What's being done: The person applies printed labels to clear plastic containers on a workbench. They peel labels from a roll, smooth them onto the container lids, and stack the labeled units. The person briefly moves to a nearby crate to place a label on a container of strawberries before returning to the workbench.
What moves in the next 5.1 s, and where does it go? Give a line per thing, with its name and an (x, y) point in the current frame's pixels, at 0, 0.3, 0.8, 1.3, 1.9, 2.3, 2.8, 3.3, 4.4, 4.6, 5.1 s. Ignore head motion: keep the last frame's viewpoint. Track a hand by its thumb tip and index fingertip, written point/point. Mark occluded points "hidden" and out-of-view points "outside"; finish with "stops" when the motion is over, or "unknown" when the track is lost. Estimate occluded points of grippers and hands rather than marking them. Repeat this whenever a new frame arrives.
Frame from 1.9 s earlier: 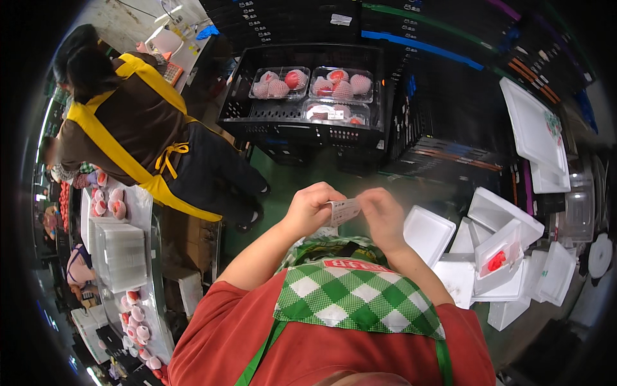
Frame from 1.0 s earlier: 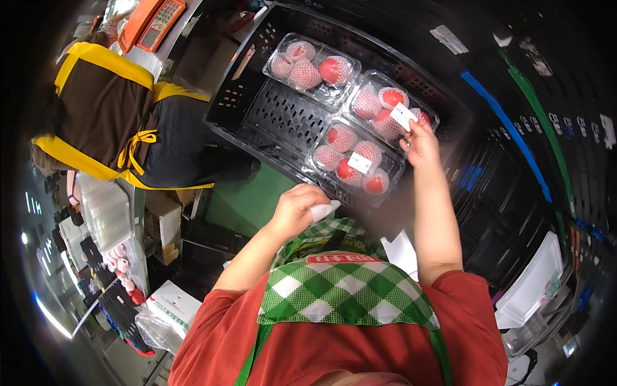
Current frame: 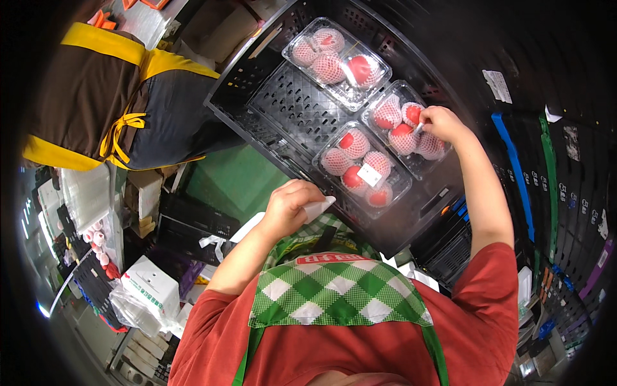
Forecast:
strip of printed labels: (318, 208) (322, 205) (328, 205) (322, 204) (337, 198) (343, 207) (357, 186) (359, 192) (292, 184) (279, 174) (286, 151)
white printed label: (418, 126) (422, 126) (418, 133) (416, 130) (440, 132) (421, 119) (431, 139) (407, 132) (419, 135) stops
white printed label: hidden hidden hidden hidden hidden hidden hidden hidden (303, 168) (285, 159) (371, 88)
left hand: (307, 206)/(321, 199) (314, 203)/(326, 197) (333, 204)/(332, 199) (328, 202)/(327, 198) (341, 190)/(345, 186) (365, 180)/(377, 182) (390, 160)/(398, 159) (387, 167)/(398, 167) (302, 156)/(308, 154) (293, 149)/(297, 144) (303, 109)/(304, 106)
right hand: (426, 127)/(422, 123) (428, 128)/(429, 127) (423, 136)/(423, 136) (421, 132)/(421, 132) (439, 138)/(438, 135) (425, 121)/(425, 118) (431, 141)/(432, 141) (410, 134)/(415, 137) (314, 168)/(318, 157) (305, 162)/(310, 151) (386, 109)/(386, 107)

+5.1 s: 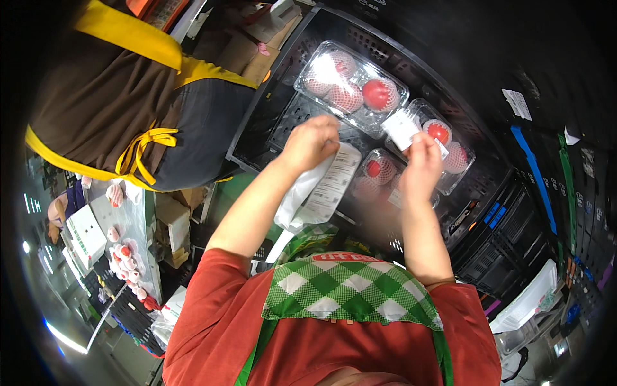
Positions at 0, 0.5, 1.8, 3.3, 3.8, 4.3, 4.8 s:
strip of printed labels: (324, 185) (333, 158) (326, 246) (258, 349) (259, 380) (230, 376) (215, 358)
white printed label: (401, 128) (385, 98) (353, 120) hidden hidden hidden hidden
white printed label: hidden hidden hidden hidden hidden (225, 375) (196, 365)
left hand: (333, 143)/(333, 140) (359, 110)/(360, 108) (319, 234)/(314, 234) (253, 356)/(251, 355) (253, 384)/outside (225, 376)/(224, 376) (212, 360)/(210, 361)
right hand: (411, 137)/(411, 134) (391, 103)/(391, 102) (329, 252)/(329, 245) (253, 310)/(247, 306) (257, 376)/(256, 373) (226, 377)/(222, 375) (194, 365)/(191, 365)

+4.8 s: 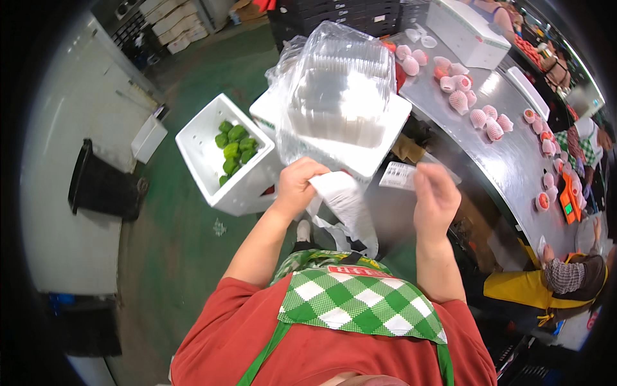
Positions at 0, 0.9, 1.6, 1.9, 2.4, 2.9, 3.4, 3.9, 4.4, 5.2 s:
strip of printed labels: (345, 203) (323, 135) (312, 147) (307, 141) (313, 136) (340, 131) (343, 132) (330, 142) (340, 143) (331, 149)
white printed label: (399, 177) (348, 96) (347, 100) (345, 88) (343, 70) (341, 63) stops
white printed label: hidden hidden hidden hidden hidden hidden (334, 102) (354, 93) (345, 96) (345, 96)
clear plastic clamshell container: (339, 101) (339, 101) (345, 101) (344, 93) (345, 85) (346, 82) stops
left hand: (325, 177)/(327, 172) (323, 110)/(327, 109) (300, 132)/(299, 130) (299, 128)/(297, 125) (303, 126)/(302, 119) (329, 114)/(324, 115) (332, 107)/(334, 101) (319, 120)/(314, 116) (328, 120)/(326, 116) (316, 131)/(310, 127)
right hand: (410, 174)/(412, 165) (354, 92)/(356, 88) (376, 121)/(400, 119) (375, 120)/(400, 111) (383, 106)/(402, 91) (374, 101)/(377, 104) (341, 110)/(342, 107) (366, 91)/(366, 95) (353, 96)/(357, 99) (368, 134)/(393, 120)

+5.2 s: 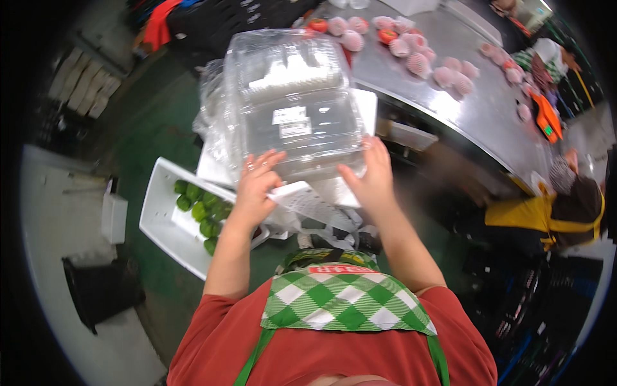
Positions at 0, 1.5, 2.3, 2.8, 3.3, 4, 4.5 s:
strip of printed labels: (308, 205) (307, 184) (312, 184) (297, 186) (310, 190) (294, 190) (293, 196)
white printed label: (295, 129) (289, 112) hidden hidden (286, 111) stops
white printed label: hidden hidden (271, 165) (267, 164) (282, 137) (279, 129) (279, 129)
clear plastic clamshell container: (299, 125) (290, 119) (281, 114) stops
clear plastic clamshell container: (303, 142) (292, 132) (289, 123) stops
left hand: (282, 190)/(274, 189) (285, 166)/(284, 168) (285, 165)/(281, 163) (273, 161)/(276, 152) (284, 169)/(281, 164) (276, 170)/(264, 172) (273, 181)/(263, 182)
right hand: (341, 167)/(363, 137) (350, 136)/(340, 126) (303, 140)/(301, 138) (298, 154)/(294, 150) (301, 123)/(308, 117) (358, 164)/(366, 140) (362, 176)/(370, 140)

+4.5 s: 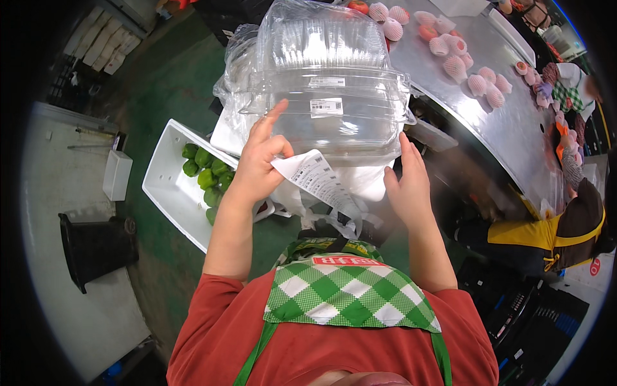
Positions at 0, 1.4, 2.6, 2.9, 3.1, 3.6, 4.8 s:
strip of printed labels: (316, 179) (336, 166) (336, 169) (341, 172) (342, 169) (334, 173) (331, 167)
white printed label: hidden (326, 138) (325, 111) (323, 109) (326, 110) (322, 111) hidden
clear plastic clamshell container: (333, 127) (329, 104) (330, 100) (330, 100) (330, 100) (330, 100) hidden
clear plastic clamshell container: hidden hidden (330, 129) (330, 129) (330, 129) (330, 129) (332, 106)
left hand: (297, 160)/(286, 159) (318, 141)/(306, 143) (309, 145)/(299, 147) (312, 146)/(301, 148) (312, 147)/(306, 147) (308, 155)/(300, 157) (318, 140)/(321, 128)
right hand: (389, 170)/(404, 135) (362, 139)/(358, 125) (331, 100)/(334, 98) (328, 100)/(334, 100) (346, 113)/(355, 98) (385, 173)/(401, 143) (331, 140)/(328, 122)

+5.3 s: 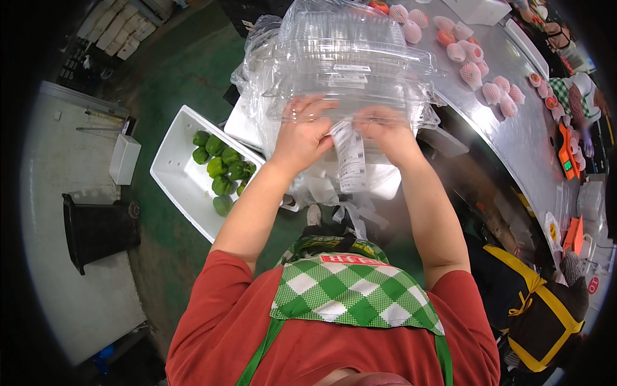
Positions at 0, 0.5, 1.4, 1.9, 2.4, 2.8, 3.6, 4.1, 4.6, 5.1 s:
strip of printed labels: (350, 159) (341, 165) (335, 171) (339, 181) (356, 175) (357, 162) (349, 163) (348, 163) (350, 162) (347, 167)
white printed label: (342, 125) (344, 108) (344, 107) hidden hidden hidden hidden hidden hidden hidden
white printed label: hidden hidden hidden hidden (340, 167) (350, 142) hidden hidden hidden (346, 103)
clear plastic clamshell container: hidden (348, 129) (348, 129) (353, 121) (351, 110) (353, 103) hidden hidden hidden hidden
left hand: (332, 137)/(322, 135) (328, 143)/(324, 142) (330, 151)/(317, 148) (338, 180)/(319, 174) (339, 161)/(324, 159) (338, 145)/(322, 143) (330, 149)/(326, 144) (333, 146)/(325, 142) (333, 147)/(327, 144) (329, 158)/(325, 154)
right hand: (355, 119)/(355, 111) (354, 106)/(360, 98) (397, 164)/(412, 147) (432, 146)/(417, 129) (381, 141)/(379, 107) (368, 135)/(365, 124) (358, 96)/(363, 88) (399, 173)/(414, 152) (395, 173)/(417, 151) (406, 163)/(412, 148)

